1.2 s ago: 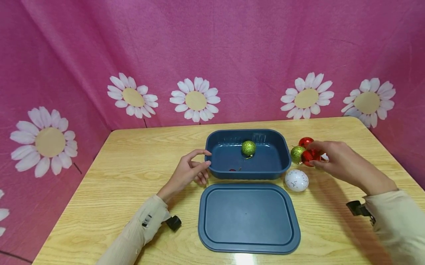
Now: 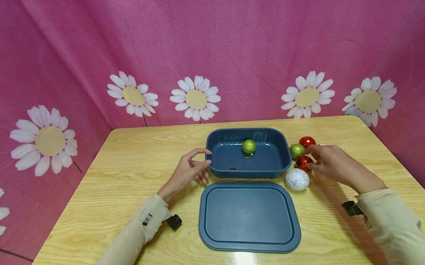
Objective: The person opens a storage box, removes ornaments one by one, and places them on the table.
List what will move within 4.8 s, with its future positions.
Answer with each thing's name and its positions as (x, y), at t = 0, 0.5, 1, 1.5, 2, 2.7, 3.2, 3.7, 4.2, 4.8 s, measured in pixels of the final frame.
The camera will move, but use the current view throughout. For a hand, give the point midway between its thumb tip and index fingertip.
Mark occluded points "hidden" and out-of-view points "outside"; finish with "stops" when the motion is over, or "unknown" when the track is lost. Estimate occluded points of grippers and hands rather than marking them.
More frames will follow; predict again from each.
right hand: (304, 160) (306, 157) (301, 152) (286, 149) (265, 143) (248, 145) (247, 151) (247, 152) (248, 148) (253, 144)

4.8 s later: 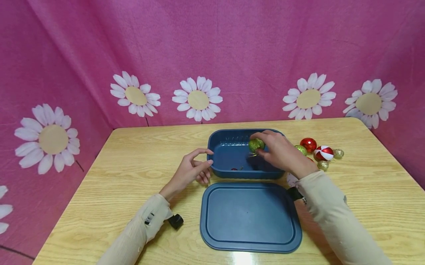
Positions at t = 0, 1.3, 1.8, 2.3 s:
green glitter ball ornament: (256, 146) (304, 152) (319, 160) (321, 169)
right hand: (254, 145) (297, 153) (315, 160) (318, 166)

